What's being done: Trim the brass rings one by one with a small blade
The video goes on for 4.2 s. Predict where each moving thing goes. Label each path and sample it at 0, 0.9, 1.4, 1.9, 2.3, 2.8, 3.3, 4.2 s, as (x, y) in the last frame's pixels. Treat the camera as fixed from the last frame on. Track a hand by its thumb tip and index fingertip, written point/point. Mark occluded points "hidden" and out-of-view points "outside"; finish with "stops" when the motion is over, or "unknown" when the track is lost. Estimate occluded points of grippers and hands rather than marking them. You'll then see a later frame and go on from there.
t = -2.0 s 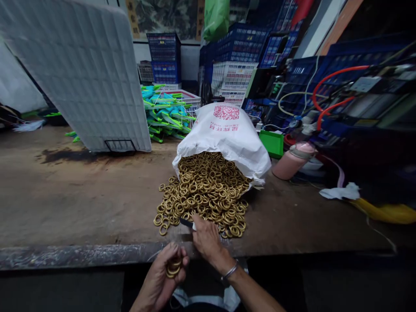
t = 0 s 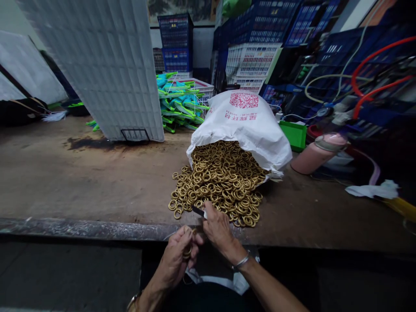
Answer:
small dark blade with white-wrapped handle: (200, 212) (215, 214) (215, 218) (209, 230) (205, 231) (198, 209) (202, 211) (215, 217)
handful of brass rings: (188, 250) (192, 236) (200, 241) (203, 238) (199, 236) (185, 247) (181, 242) (203, 233)
left hand: (192, 230)/(199, 243) (196, 219)/(197, 218) (206, 227)/(203, 234) (207, 226)/(202, 235) (203, 226)/(199, 234) (191, 227)/(192, 238) (188, 222)/(187, 226) (205, 225)/(204, 237)
right hand: (210, 219)/(203, 208) (206, 215)/(205, 218) (206, 221)/(208, 225) (219, 238)/(208, 230) (218, 237)/(208, 231) (205, 215)/(204, 208) (205, 216)/(200, 211) (209, 220)/(208, 226)

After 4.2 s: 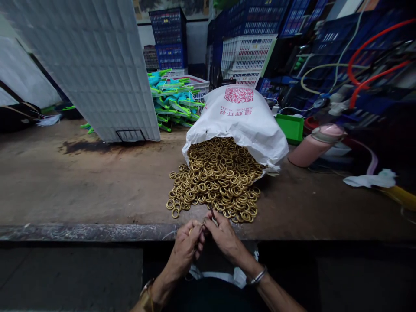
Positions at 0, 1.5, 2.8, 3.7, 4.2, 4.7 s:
small dark blade with white-wrapped handle: (213, 215) (195, 197) (221, 204) (195, 219) (196, 210) (209, 208)
handful of brass rings: (201, 231) (175, 233) (203, 226) (188, 229) (179, 236) (182, 230)
left hand: (202, 224)/(202, 235) (179, 217)/(180, 221) (209, 211)/(209, 219) (190, 222)/(190, 230) (184, 218)/(188, 222) (187, 210)/(187, 217)
right hand: (206, 218)/(206, 224) (200, 201)/(193, 195) (211, 204)/(213, 216) (209, 220)/(200, 214) (205, 215)/(201, 207) (202, 206)/(203, 211)

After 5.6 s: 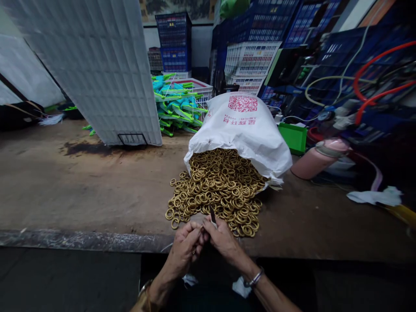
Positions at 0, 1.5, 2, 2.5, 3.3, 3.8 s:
small dark blade with white-wrapped handle: (213, 218) (202, 203) (221, 224) (228, 238) (226, 247) (212, 241)
handful of brass rings: hidden hidden (209, 225) (215, 245) (211, 249) (207, 258)
right hand: (203, 221)/(204, 229) (210, 207)/(204, 203) (210, 223)/(211, 233) (218, 239)/(221, 251) (219, 240)/(215, 248) (225, 253)/(216, 245)

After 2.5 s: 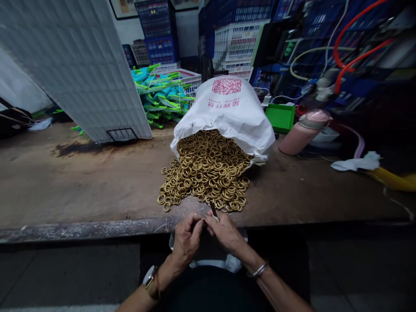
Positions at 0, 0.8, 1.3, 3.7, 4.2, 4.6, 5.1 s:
small dark blade with white-wrapped handle: (214, 213) (213, 221) (202, 218) hidden (210, 200) (208, 203) (204, 210)
handful of brass rings: (202, 220) (198, 223) (193, 230) hidden (193, 208) (194, 214) (192, 219)
left hand: (203, 221)/(204, 224) (195, 221)/(197, 228) (195, 228)/(194, 237) unknown
right hand: (205, 215)/(208, 225) (206, 216)/(204, 223) (214, 227)/(206, 222) unknown

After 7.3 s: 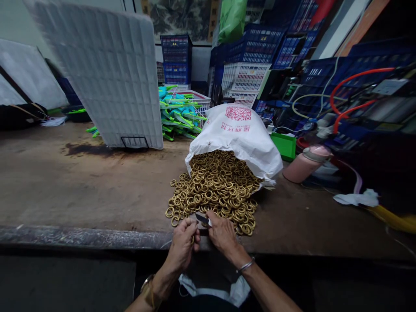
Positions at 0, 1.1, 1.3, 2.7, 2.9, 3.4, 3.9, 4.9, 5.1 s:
small dark blade with white-wrapped handle: (203, 220) (216, 216) (215, 221) (208, 218) (208, 221) (213, 221) (211, 222) (207, 240) (208, 244)
handful of brass rings: hidden (201, 223) (201, 222) (193, 227) (194, 232) (190, 245) (199, 235) (204, 243) (204, 247)
left hand: (198, 221)/(196, 224) (199, 224)/(199, 225) (198, 222)/(197, 224) (192, 226)/(191, 227) (193, 227)/(193, 231) (196, 226)/(196, 229) (201, 230)/(198, 240) (207, 233)/(202, 244) (207, 237)/(201, 246)
right hand: (214, 226)/(207, 219) (207, 218)/(206, 224) (208, 220)/(205, 223) (197, 221)/(193, 223) (198, 224)/(198, 228) (203, 221)/(202, 225) (202, 224)/(203, 232) (219, 251)/(209, 243) (220, 253)/(211, 246)

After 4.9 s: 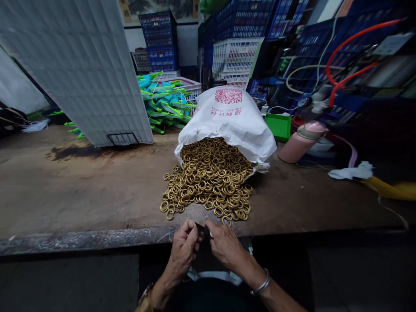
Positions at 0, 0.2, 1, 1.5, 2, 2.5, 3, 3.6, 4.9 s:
small dark blade with white-wrapped handle: (203, 229) (204, 233) (214, 211) (214, 208) (224, 212) (223, 212) (222, 212) (208, 227) (217, 208)
handful of brass rings: hidden hidden hidden hidden (211, 217) (210, 221) (208, 225) (203, 234) (199, 223)
left hand: (199, 224)/(197, 234) (200, 228)/(196, 236) (209, 247)/(210, 244) (219, 244)/(219, 250) (211, 217)/(210, 222) (210, 220)/(211, 224) (207, 222)/(206, 229) (205, 224)/(203, 230) (200, 211)/(200, 213)
right hand: (215, 238)/(205, 232) (216, 240)/(207, 234) (226, 218)/(219, 211) (222, 213)/(218, 205) (213, 215)/(214, 218) (211, 214)/(214, 223) (211, 217)/(212, 225) (217, 236)/(207, 230) (211, 204)/(210, 207)

